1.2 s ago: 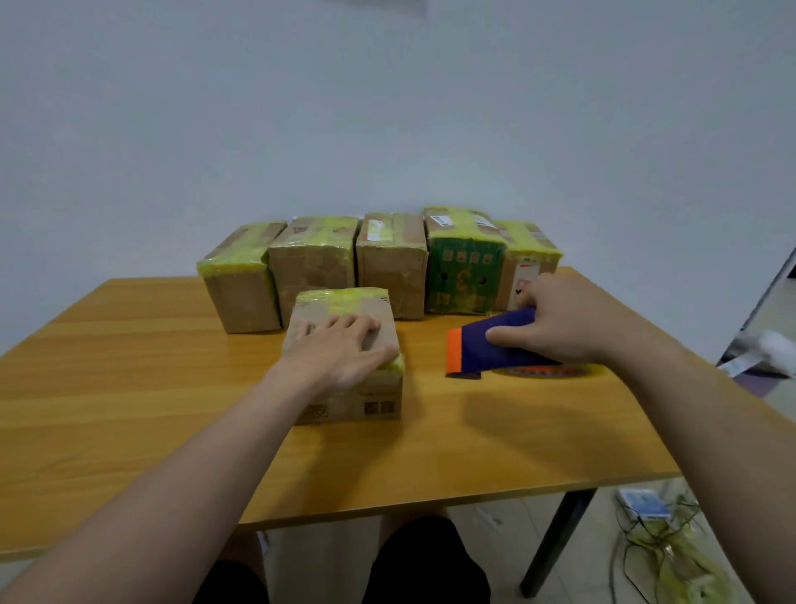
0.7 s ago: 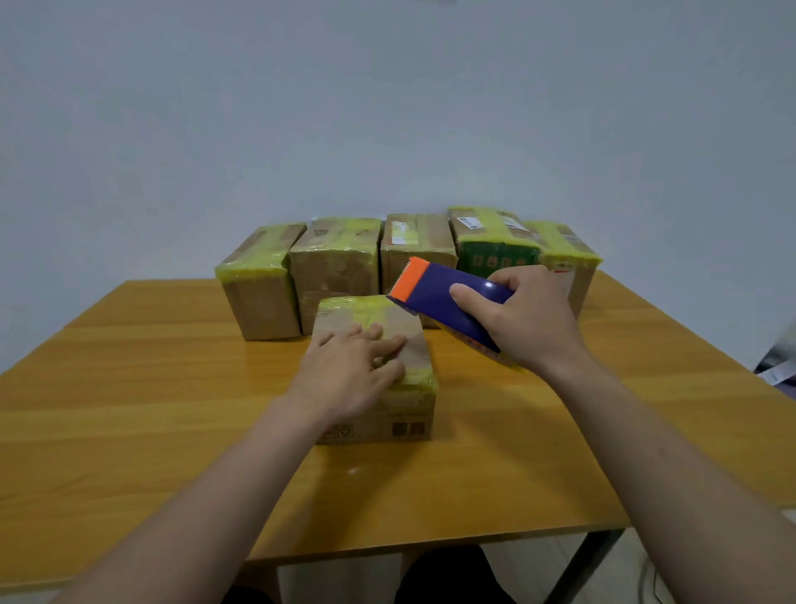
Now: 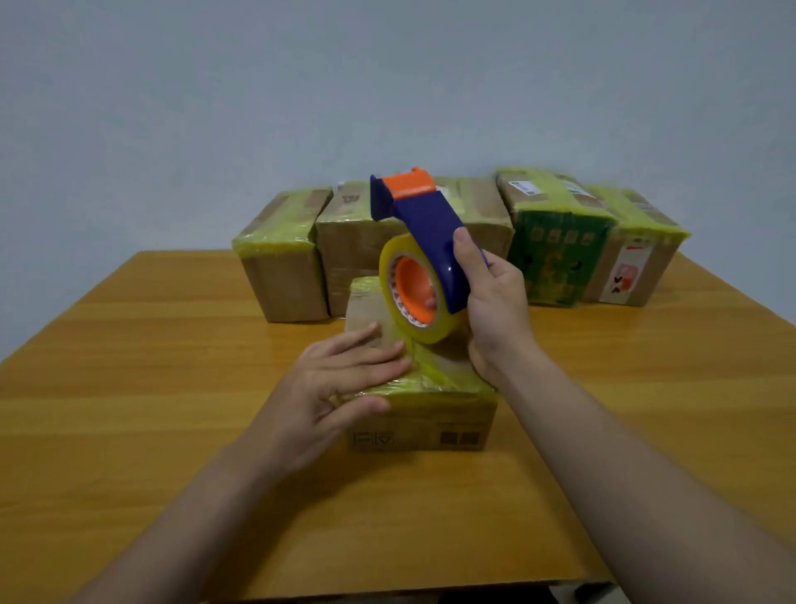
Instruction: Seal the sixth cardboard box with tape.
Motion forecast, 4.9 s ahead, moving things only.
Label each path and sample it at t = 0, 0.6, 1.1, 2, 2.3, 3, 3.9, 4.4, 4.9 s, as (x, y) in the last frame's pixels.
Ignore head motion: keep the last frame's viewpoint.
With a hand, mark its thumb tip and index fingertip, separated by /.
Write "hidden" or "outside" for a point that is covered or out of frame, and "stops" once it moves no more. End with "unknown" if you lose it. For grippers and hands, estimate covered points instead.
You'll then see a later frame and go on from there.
small cardboard box with yellow tape and QR codes: (417, 371) (417, 369) (421, 367) (419, 360) (423, 357) (425, 366) (402, 368) (216, 397) (140, 329)
blue and orange tape dispenser: (423, 258) (438, 253) (444, 252) (479, 246) (542, 276) (560, 371) (568, 378) stops
left hand: (386, 390)/(402, 350) (409, 401)/(414, 360) (445, 398)/(435, 381) (494, 401)/(485, 380) (513, 406)/(481, 386) (391, 402)/(386, 372) (382, 400)/(367, 358) (204, 427)/(186, 381) (123, 340)/(60, 328)
right hand: (456, 235)/(432, 254) (478, 233)/(446, 244) (489, 236)/(456, 248) (537, 241)/(503, 244) (562, 265)/(560, 299) (492, 332)/(513, 327) (451, 401)/(444, 382) (265, 426)/(263, 406) (208, 339)/(223, 327)

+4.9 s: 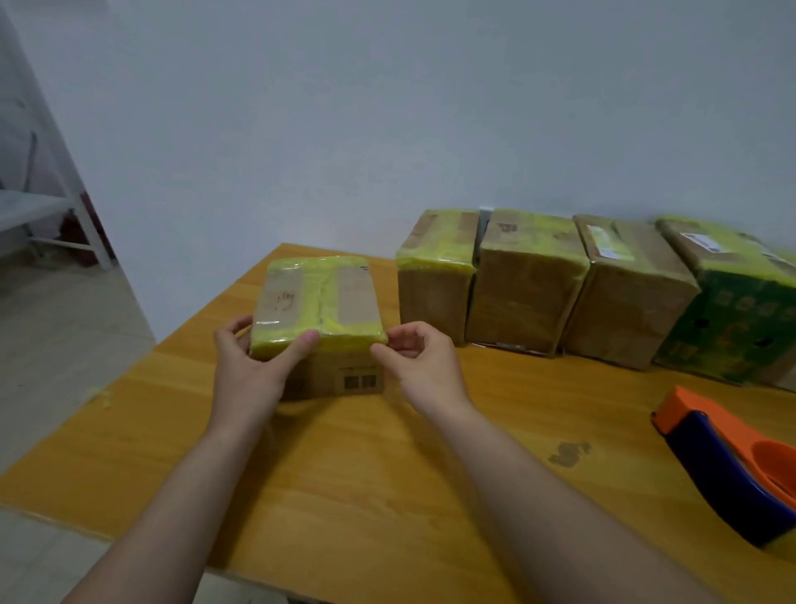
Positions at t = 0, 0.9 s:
small cardboard box with yellow tape and QR codes: (321, 324) (363, 273)
left hand: (314, 333)/(256, 310) (353, 275)/(320, 273)
right hand: (373, 345)/(387, 336) (484, 327)/(489, 303)

